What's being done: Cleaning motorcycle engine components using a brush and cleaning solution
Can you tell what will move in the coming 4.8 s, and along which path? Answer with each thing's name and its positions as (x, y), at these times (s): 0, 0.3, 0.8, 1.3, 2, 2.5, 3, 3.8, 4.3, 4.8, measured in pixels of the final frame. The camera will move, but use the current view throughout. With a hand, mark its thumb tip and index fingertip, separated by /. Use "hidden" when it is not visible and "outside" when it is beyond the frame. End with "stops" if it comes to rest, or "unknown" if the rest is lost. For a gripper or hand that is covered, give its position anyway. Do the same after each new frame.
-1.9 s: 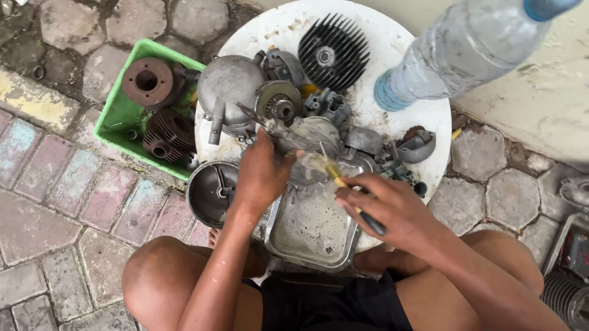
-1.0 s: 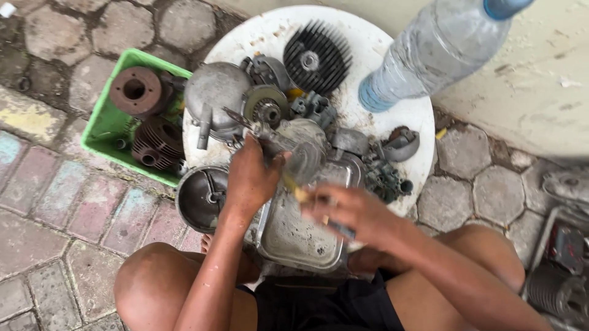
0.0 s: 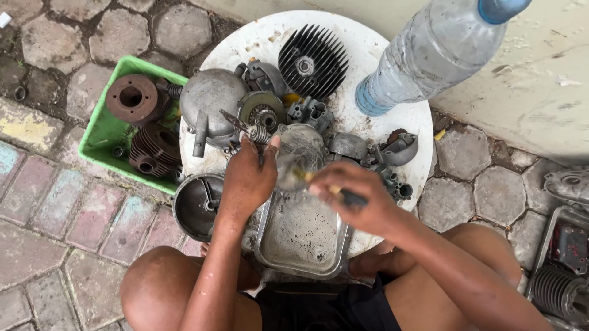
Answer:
domed grey metal engine cover with lever: (294, 154) (296, 155) (301, 157) (296, 158) (267, 174) (252, 183) (257, 187) (272, 184) (277, 185) (269, 172)
wooden paintbrush with yellow ferrule and black tip: (327, 186) (323, 199) (316, 193) (350, 200) (345, 186) (324, 214) (314, 224) (374, 206) (344, 230) (337, 238)
left hand: (280, 142)/(261, 150) (270, 134)/(251, 139) (275, 131)/(272, 145) (294, 123)/(279, 149) (278, 176)/(256, 195) (260, 175)/(240, 209) (271, 180)/(242, 206) (278, 174)/(249, 197) (267, 160)/(255, 186) (269, 166)/(253, 188)
right hand: (318, 191)/(311, 188) (320, 205)/(317, 208) (309, 200)/(308, 197) (337, 201)/(342, 204) (340, 196)/(337, 190) (326, 227)/(321, 221) (319, 230)/(307, 226) (366, 212)/(364, 206) (335, 245)/(347, 236) (328, 241)/(323, 229)

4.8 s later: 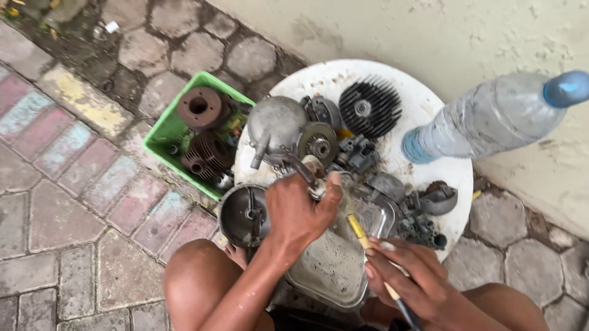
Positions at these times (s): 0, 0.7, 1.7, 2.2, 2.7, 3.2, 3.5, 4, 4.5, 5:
domed grey metal engine cover with lever: (329, 190) (327, 195) (326, 212) (338, 213) (334, 208) (337, 208) (335, 206) (346, 222) (342, 227) (321, 215)
wooden paintbrush with yellow ferrule and black tip: (379, 263) (371, 258) (451, 254) (444, 241) (402, 262) (400, 254) (398, 261) (415, 260) (417, 301) (415, 257)
left hand: (333, 184)/(309, 202) (322, 162)/(312, 195) (263, 179)/(287, 190) (265, 180)/(298, 188) (260, 182)/(290, 188) (267, 182)/(294, 192) (270, 191)/(296, 190) (290, 206)/(317, 205) (291, 211)/(318, 209) (275, 210)/(301, 199)
right hand: (370, 264)/(367, 252) (360, 255)/(360, 242) (429, 241)/(439, 240) (426, 230)/(434, 229) (380, 259)/(382, 257) (358, 270)/(361, 268) (389, 269)/(381, 274) (398, 239)/(406, 247) (385, 280)/(415, 269) (391, 247)/(395, 244)

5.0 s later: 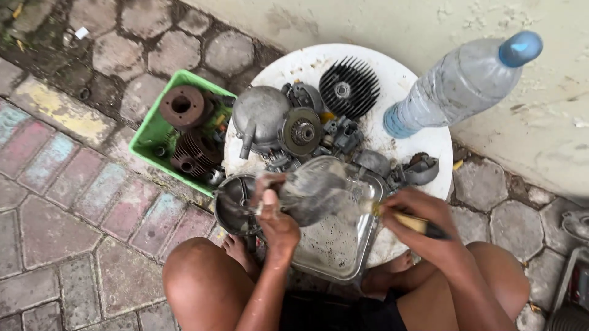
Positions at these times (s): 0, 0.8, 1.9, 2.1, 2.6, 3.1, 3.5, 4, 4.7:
domed grey metal engine cover with lever: (311, 190) (319, 199) (316, 192) (311, 192) (318, 203) (319, 197) (320, 196) (313, 187) (313, 176)
wooden paintbrush with yellow ferrule and black tip: (400, 217) (415, 227) (397, 222) (379, 240) (384, 233) (404, 244) (406, 228) (392, 220) (378, 250)
left hand: (267, 190)/(290, 178) (310, 203)/(315, 190) (278, 211)/(283, 202) (274, 217)/(273, 206) (325, 214)/(324, 199) (281, 216)/(291, 191) (304, 207)/(310, 191) (256, 187)/(284, 176) (242, 185)/(249, 171)
right hand: (378, 211)/(381, 208) (390, 219)/(398, 215) (377, 220)/(384, 214) (355, 240)/(361, 232) (356, 232)/(363, 226) (378, 234)/(386, 226) (377, 217)/(383, 218) (368, 203)/(376, 205) (361, 240)/(363, 242)

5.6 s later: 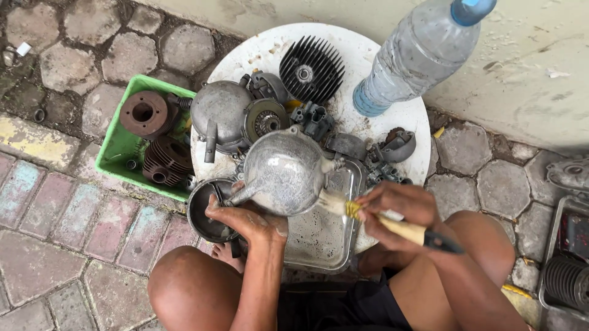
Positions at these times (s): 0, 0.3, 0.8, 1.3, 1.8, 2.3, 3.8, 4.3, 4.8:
domed grey metal engine cover with lever: (282, 172) (283, 169) (285, 170) (285, 178) (290, 184) (313, 196) (302, 180) (296, 181) (296, 185)
wooden paintbrush with yellow ferrule and black tip: (391, 224) (390, 207) (357, 204) (355, 220) (357, 234) (418, 245) (354, 192) (358, 220) (378, 217)
left hand: (208, 189)/(221, 171) (203, 195)/(218, 173) (207, 199)/(221, 172) (213, 199)/(228, 180) (222, 196)/(237, 182) (249, 193)/(260, 183) (259, 184)/(270, 175) (257, 190)/(263, 182) (253, 193)/(262, 194)
right hand: (362, 215)/(367, 214) (365, 197)/(372, 198) (342, 205)/(341, 195) (351, 223)/(344, 218) (358, 238)/(354, 233) (409, 250)/(408, 240) (347, 201)/(346, 188) (353, 231)/(348, 221) (361, 223)/(361, 218)

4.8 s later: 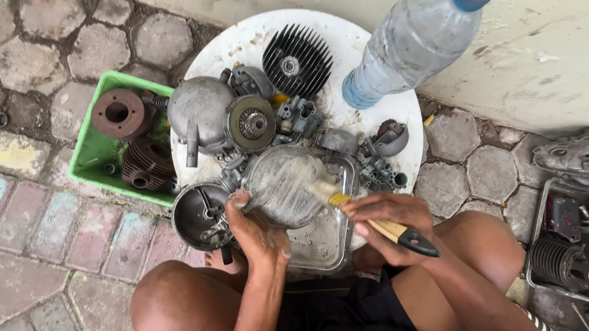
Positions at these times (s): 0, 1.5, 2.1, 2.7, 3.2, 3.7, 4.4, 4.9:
domed grey metal engine cover with lever: (283, 187) (292, 188) (291, 189) (289, 191) (281, 184) (286, 178) (281, 174) (281, 183)
wooden paintbrush with yellow ferrule and black tip: (373, 219) (342, 231) (347, 217) (349, 232) (355, 201) (341, 243) (378, 199) (387, 208)
left hand: (237, 198)/(247, 199) (280, 190)/(272, 182) (277, 192)/(267, 183) (276, 189)/(276, 182) (248, 178)/(244, 169) (232, 192)/(248, 181) (227, 190)/(243, 179) (234, 197)/(241, 175)
right hand: (355, 227)/(355, 220) (333, 235)/(320, 225) (343, 223)/(337, 213) (339, 236)/(330, 230) (349, 210)/(347, 209) (340, 246)/(330, 241) (375, 201)/(367, 193) (381, 207)/(379, 202)

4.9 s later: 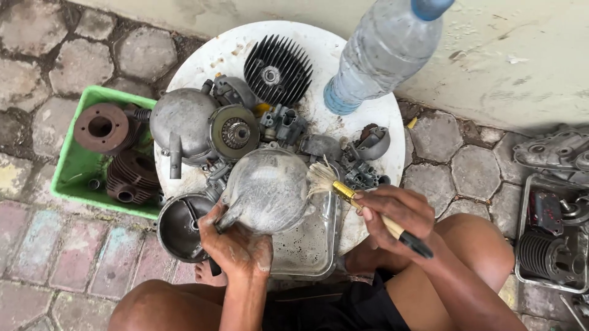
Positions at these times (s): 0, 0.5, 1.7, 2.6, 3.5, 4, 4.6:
wooden paintbrush with yellow ferrule and black tip: (370, 210) (353, 242) (325, 239) (350, 216) (338, 233) (345, 222) (364, 202)
left hand: (219, 206)/(226, 184) (228, 204)/(236, 182) (230, 201)/(239, 189) (223, 202)/(229, 182) (248, 215)/(222, 202) (229, 202)/(239, 186) (223, 203)/(228, 188)
right hand: (364, 209)/(362, 205) (348, 245)/(338, 240) (319, 247)/(309, 238) (343, 220)/(336, 217) (327, 240)/(320, 233) (339, 226)/(331, 222) (353, 204)/(350, 197)

